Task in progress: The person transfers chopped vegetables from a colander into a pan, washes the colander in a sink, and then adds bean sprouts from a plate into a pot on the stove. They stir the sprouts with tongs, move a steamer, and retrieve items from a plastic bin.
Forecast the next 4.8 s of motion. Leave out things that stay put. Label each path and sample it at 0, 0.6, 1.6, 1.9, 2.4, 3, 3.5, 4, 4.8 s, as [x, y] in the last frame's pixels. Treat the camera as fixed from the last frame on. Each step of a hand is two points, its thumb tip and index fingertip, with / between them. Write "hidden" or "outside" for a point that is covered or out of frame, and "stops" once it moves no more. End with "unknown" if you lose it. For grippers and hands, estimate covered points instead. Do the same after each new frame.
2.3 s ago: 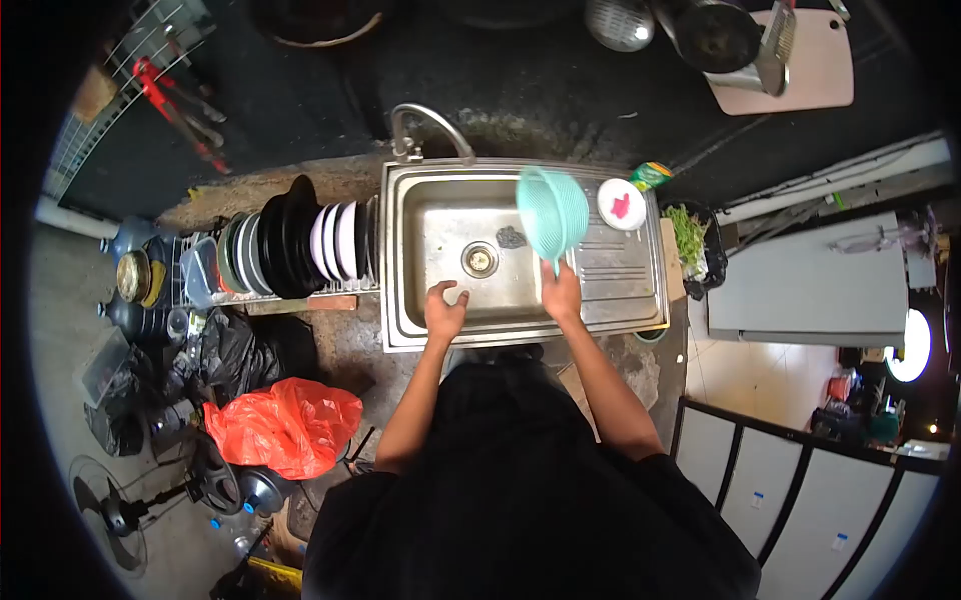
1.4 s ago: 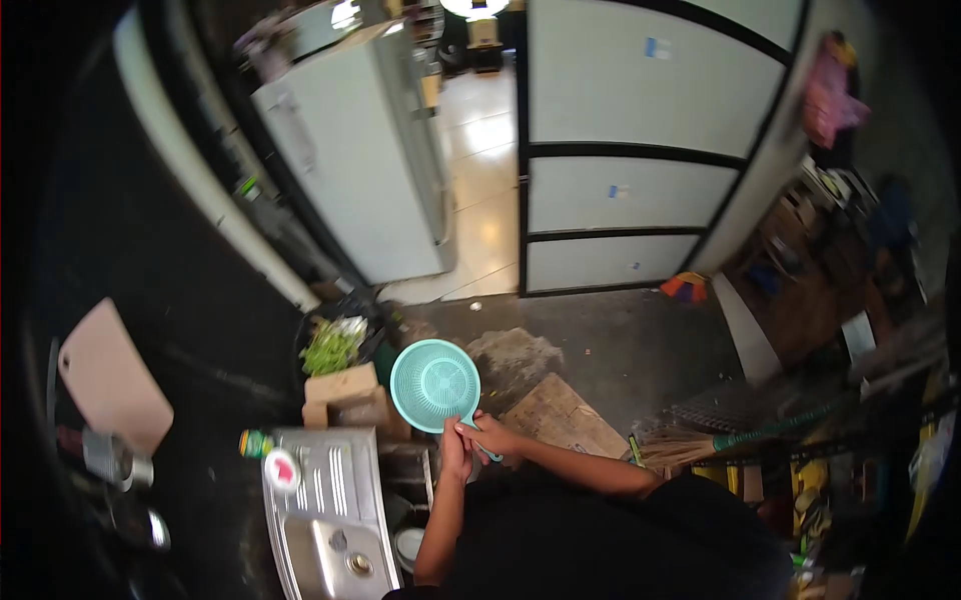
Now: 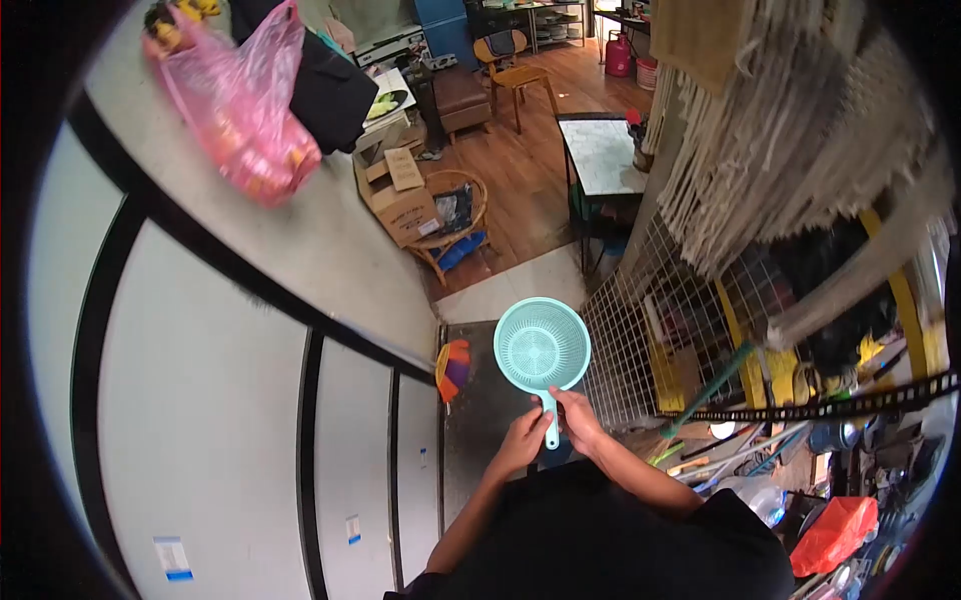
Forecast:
teal plastic colander: [542, 348] [541, 198] [625, 134] [634, 134] [634, 134] [634, 134] [634, 134] hidden hidden
white and green marbled plate: hidden [683, 127] [683, 127] [683, 127] [683, 127] [689, 133] [699, 50] [727, 49] [755, 56]
bean sprouts: hidden hidden [685, 131] [685, 131] [685, 131] [688, 132] [697, 49] [726, 50] [754, 52]
left hand: [548, 418]/[551, 421] [456, 230]/[457, 234] [507, 96]/[509, 100] [514, 75]/[515, 79] [565, 49]/[570, 44] [637, 58]/[638, 63] [691, 53]/[693, 62] [715, 46]/[721, 56] [744, 55]/[748, 63]
right hand: [555, 389]/[543, 400] [544, 215]/[541, 221] [600, 135]/[607, 140] [566, 101]/[567, 104] [618, 98]/[629, 107] [671, 147]/[676, 155] [700, 65]/[703, 69] [734, 52]/[740, 53] [756, 60]/[755, 57]

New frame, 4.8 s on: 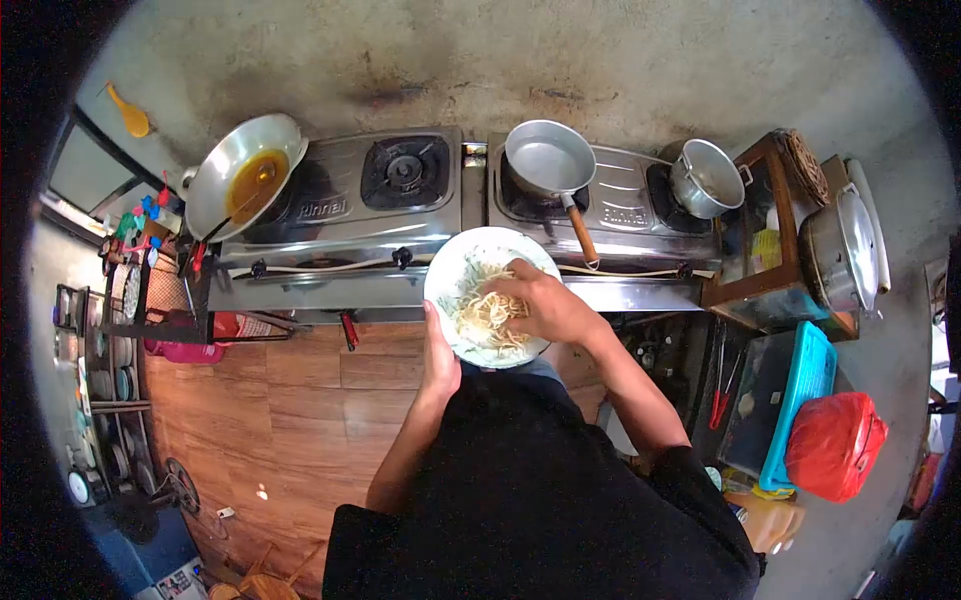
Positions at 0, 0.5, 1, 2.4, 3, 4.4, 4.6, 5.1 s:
white and green marbled plate: [491, 297] [503, 229] [518, 187] [480, 168] [497, 183] [500, 127] stops
bean sprouts: [490, 313] [510, 228] [539, 175] [501, 165] [542, 150] [590, 122] [578, 139] [599, 141]
left hand: [423, 303]/[454, 289] [437, 266]/[457, 248] [457, 229]/[469, 218] [424, 213]/[428, 205] [439, 222]/[448, 211] [451, 144]/[447, 152] [445, 144]/[440, 153] [447, 145]/[448, 149]
right hand: [513, 325]/[487, 289] [516, 252]/[490, 223] [539, 200]/[513, 173] [561, 131]/[549, 126] [503, 219]/[492, 216] [548, 141]/[544, 127] [545, 152]/[538, 141] [557, 136]/[548, 133]

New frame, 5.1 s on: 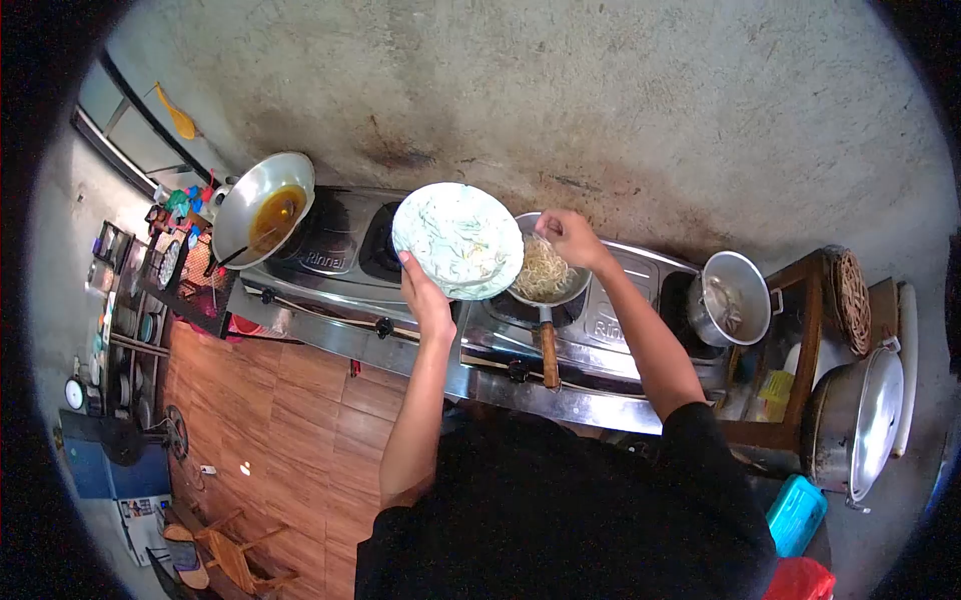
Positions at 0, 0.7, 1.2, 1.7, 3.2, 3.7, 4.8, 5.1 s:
white and green marbled plate: [458, 240] [466, 247] [470, 243] [478, 229] [474, 210] [466, 224] [553, 433] [602, 598]
left hand: [400, 254]/[418, 247] [412, 260]/[427, 251] [418, 253]/[437, 244] [434, 226]/[437, 222] [414, 214]/[426, 203] [413, 223]/[420, 216] [489, 431]/[505, 408] [608, 571]/[607, 567]
right hand: [550, 239]/[540, 233] [497, 254]/[484, 241] [492, 264]/[484, 260] [527, 255]/[527, 249] [558, 244]/[556, 238] [560, 276]/[550, 245] [600, 507]/[596, 486] outside

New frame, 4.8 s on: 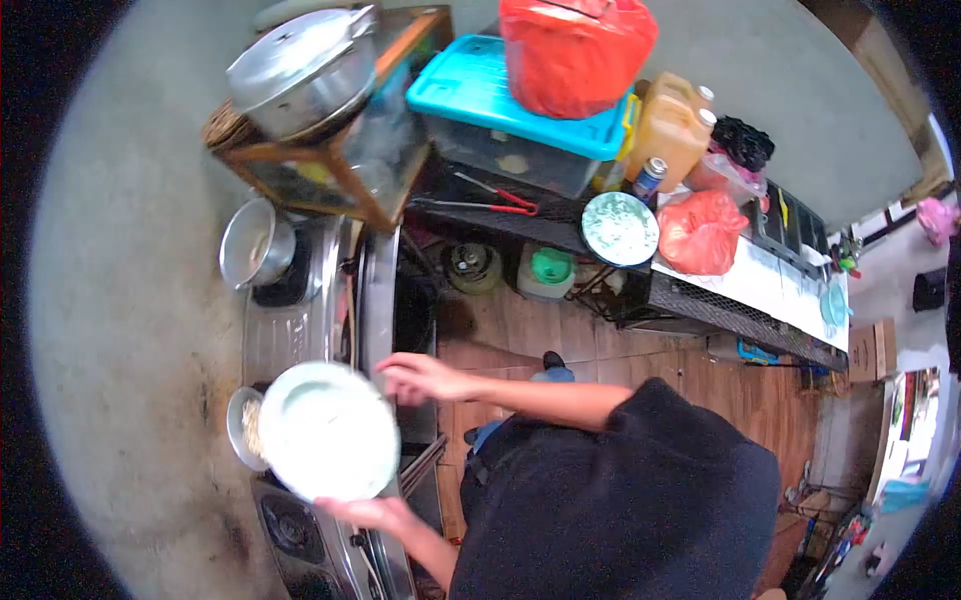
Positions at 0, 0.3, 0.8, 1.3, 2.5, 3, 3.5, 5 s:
white and green marbled plate: [329, 433] [581, 280] [615, 242] [620, 262] [843, 402] [874, 404] [884, 347] [843, 139]
left hand: [319, 500]/[320, 477] [532, 291]/[536, 288] [592, 224]/[579, 214] [600, 244]/[586, 254] [850, 382]/[847, 378] [879, 387]/[877, 382] [884, 341]/[880, 334] [829, 140]/[825, 141]
right hand: [387, 371]/[377, 374] [629, 273]/[609, 273] [637, 259]/[645, 255] [638, 282]/[645, 278] [840, 423]/[837, 426] [873, 419]/[869, 422] [890, 360]/[887, 355] [850, 148]/[848, 146]

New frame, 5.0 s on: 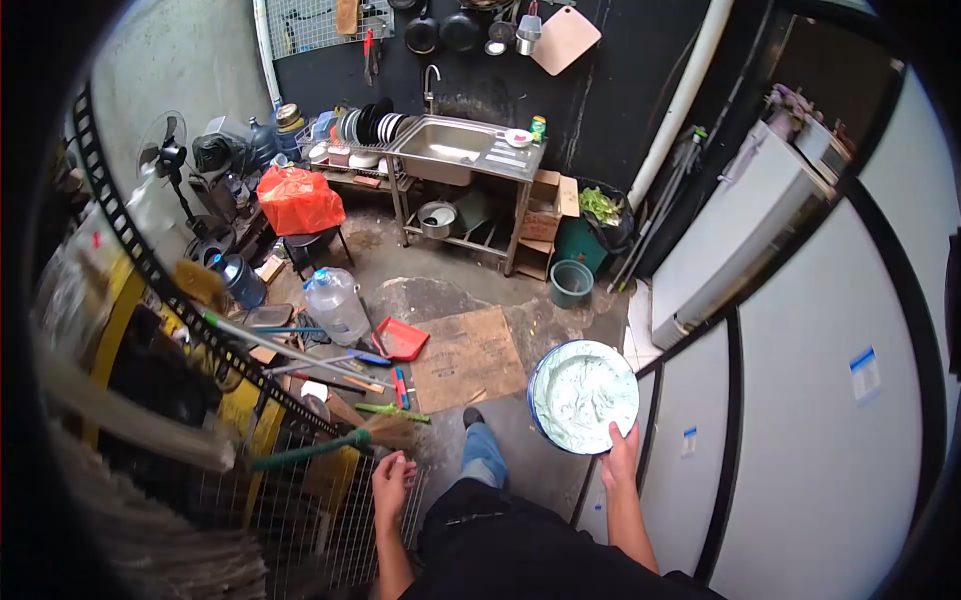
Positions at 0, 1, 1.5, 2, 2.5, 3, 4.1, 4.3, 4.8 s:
white and green marbled plate: [586, 396] [464, 164] [446, 166] [441, 158] [441, 158] hidden hidden hidden hidden
left hand: [403, 457]/[404, 452] [453, 155]/[441, 162] [437, 177]/[436, 187] [434, 184]/[436, 189] [482, 325]/[462, 355] [497, 476]/[492, 503] unknown
right hand: [610, 424]/[622, 409] [481, 163]/[487, 165] [456, 164]/[465, 164] [433, 155]/[437, 157] [417, 293]/[419, 304] [444, 466]/[433, 474] unknown

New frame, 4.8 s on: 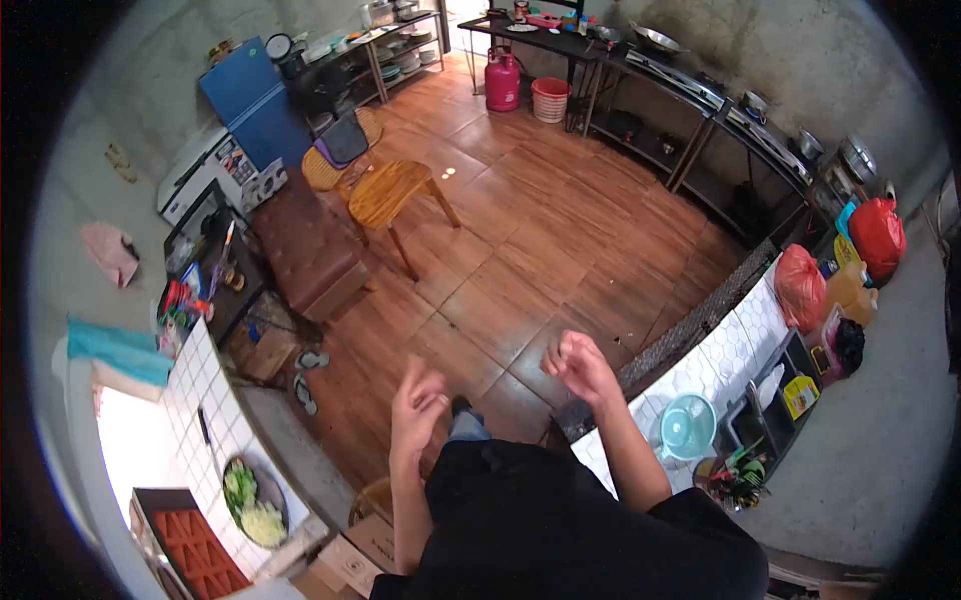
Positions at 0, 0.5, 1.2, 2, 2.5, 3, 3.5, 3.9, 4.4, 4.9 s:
red-handled metal tongs: hidden hidden [810, 224] [810, 224] [810, 224] [810, 224] [811, 232] [809, 214] [789, 131] [768, 108]
left hand: [447, 399]/[434, 376] [434, 209]/[431, 201] [522, 105]/[523, 107] [657, 112]/[660, 118] [708, 119]/[708, 124] [758, 133]/[758, 137] [764, 135]/[762, 138] [767, 138]/[764, 141] [760, 122]/[754, 123] [758, 119]/[756, 121]
right hand: [544, 354]/[546, 357] [511, 240]/[510, 240] [565, 95]/[559, 101] [669, 168]/[668, 173] [737, 150]/[738, 154] [784, 188]/[786, 192] [806, 234]/[810, 238] [803, 217]/[807, 220] [791, 139]/[795, 139] [775, 111]/[776, 112]

